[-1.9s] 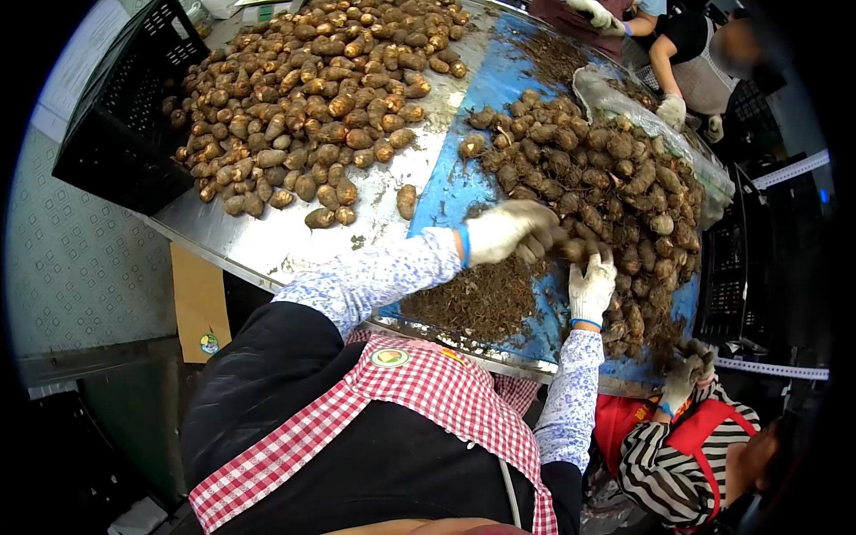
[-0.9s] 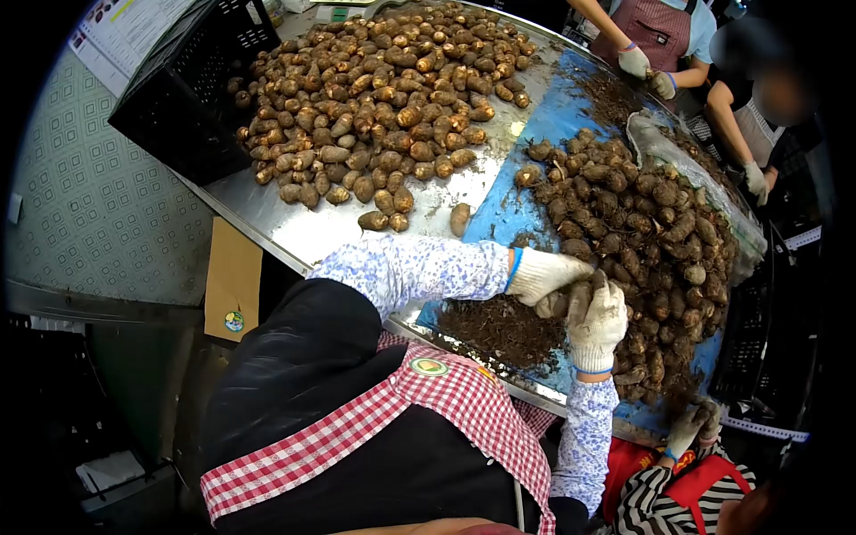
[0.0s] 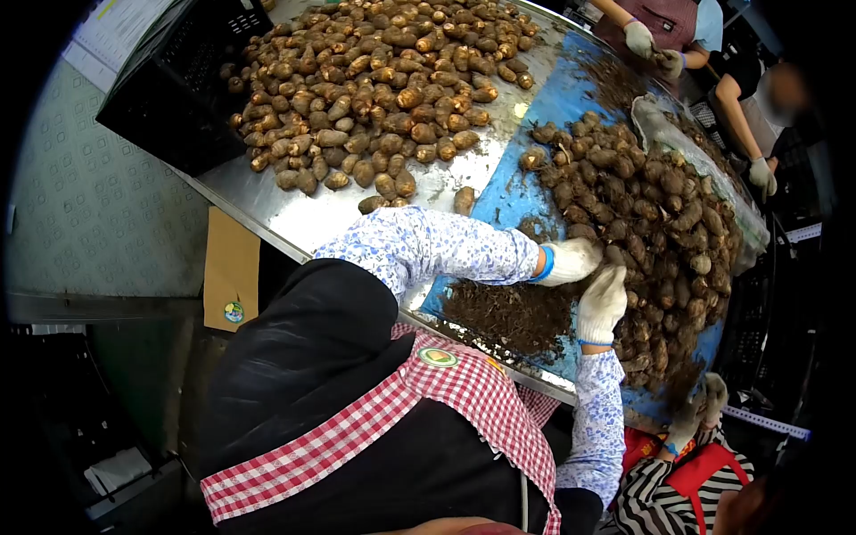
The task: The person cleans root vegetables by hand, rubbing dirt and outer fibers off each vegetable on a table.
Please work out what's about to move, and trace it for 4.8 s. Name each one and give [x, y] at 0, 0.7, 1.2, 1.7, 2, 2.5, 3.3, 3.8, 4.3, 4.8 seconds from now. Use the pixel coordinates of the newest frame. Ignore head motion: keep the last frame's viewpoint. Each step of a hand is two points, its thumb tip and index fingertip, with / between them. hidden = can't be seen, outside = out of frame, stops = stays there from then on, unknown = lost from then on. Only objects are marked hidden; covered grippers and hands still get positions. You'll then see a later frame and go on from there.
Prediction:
brown taro root with pale tip: hidden [585, 284] [584, 276] [566, 270] [577, 290] [583, 285] [575, 290] hidden hidden hidden
elongated brown taro root: hidden hidden hidden hidden hidden hidden hidden hidden [618, 274] [582, 278]
left hand: [598, 268]/[589, 268] [582, 259]/[593, 269] [576, 263]/[588, 260] [562, 254]/[574, 261] [573, 282]/[588, 276] [581, 265]/[597, 263] [569, 303]/[598, 267] [467, 76]/[479, 71] [583, 242]/[582, 235] [572, 283]/[574, 283]
right hand: [604, 268]/[617, 254] [581, 287]/[579, 287] [580, 298]/[593, 301] [586, 307]/[593, 305] [576, 299]/[586, 302] [595, 306]/[604, 306] [595, 298]/[599, 286] [628, 281]/[628, 269] [611, 277]/[624, 271] [578, 282]/[587, 272]

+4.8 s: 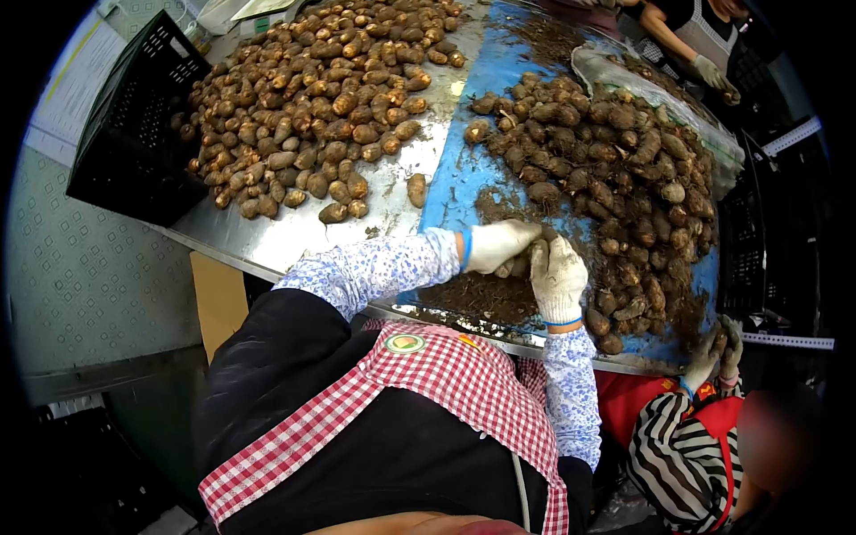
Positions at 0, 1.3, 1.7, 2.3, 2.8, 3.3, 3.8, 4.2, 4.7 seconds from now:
elongated brown taro root: [547, 235] [535, 237] [534, 237] [529, 223] [531, 235] [529, 233] [529, 244] [528, 250] [543, 242]
left hand: [538, 243]/[541, 242] [527, 218]/[541, 234] [521, 216]/[537, 226] [520, 207]/[541, 215] [518, 214]/[541, 224] [516, 214]/[535, 219] [526, 231]/[542, 229] [524, 242]/[544, 240] [539, 248]/[559, 235]
right hand: [542, 240]/[550, 228] [530, 246]/[529, 246] [553, 255]/[561, 232] [546, 269]/[550, 264] [552, 264]/[559, 265] [558, 262]/[564, 259] [551, 262]/[556, 270] [535, 264]/[539, 269] [529, 261]/[540, 261]

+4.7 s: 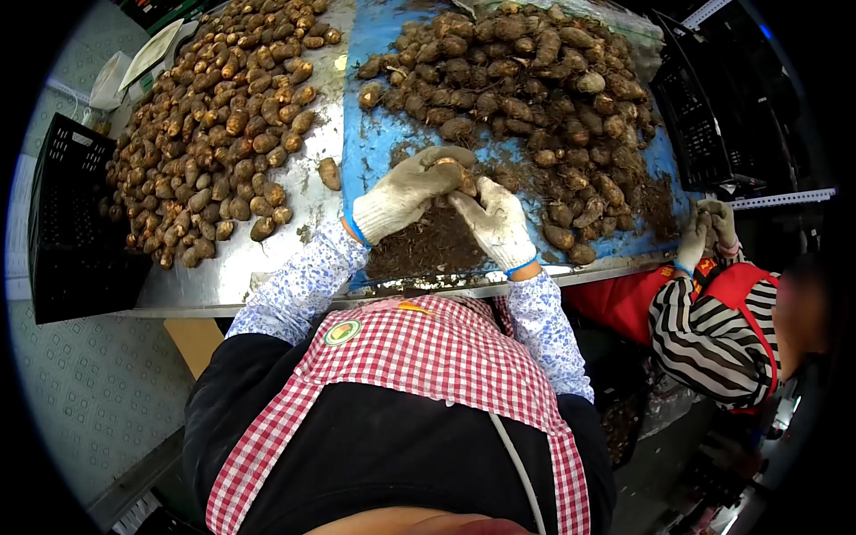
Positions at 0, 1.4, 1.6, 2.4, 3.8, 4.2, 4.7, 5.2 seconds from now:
elongated brown taro root: [459, 177] [427, 172] hidden hidden hidden hidden hidden hidden
round hairy brown taro root: hidden [507, 179] [507, 179] [467, 170] [462, 176] [457, 180] [462, 195] [458, 188]
left hand: [452, 184]/[470, 163] [410, 172]/[418, 136] [233, 104]/[239, 92] [452, 145]/[476, 165] [462, 165]/[465, 160] [450, 160]/[463, 160] [448, 168]/[462, 155] [452, 169]/[462, 160]
right hand: [453, 200]/[466, 196] [512, 182]/[514, 186] [531, 182]/[541, 184] [533, 176]/[531, 165] [478, 184]/[479, 176] [478, 199]/[469, 193] [476, 176]/[483, 177] [468, 193]/[471, 181]

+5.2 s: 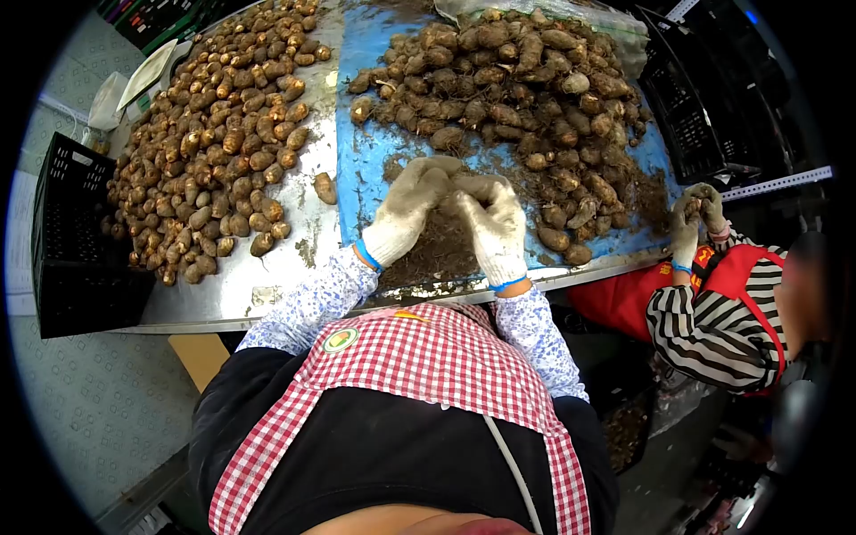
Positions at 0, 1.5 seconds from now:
left hand: [441, 175]/[451, 167] [449, 206]/[454, 185]
right hand: [458, 198]/[461, 186] [494, 188]/[486, 183]

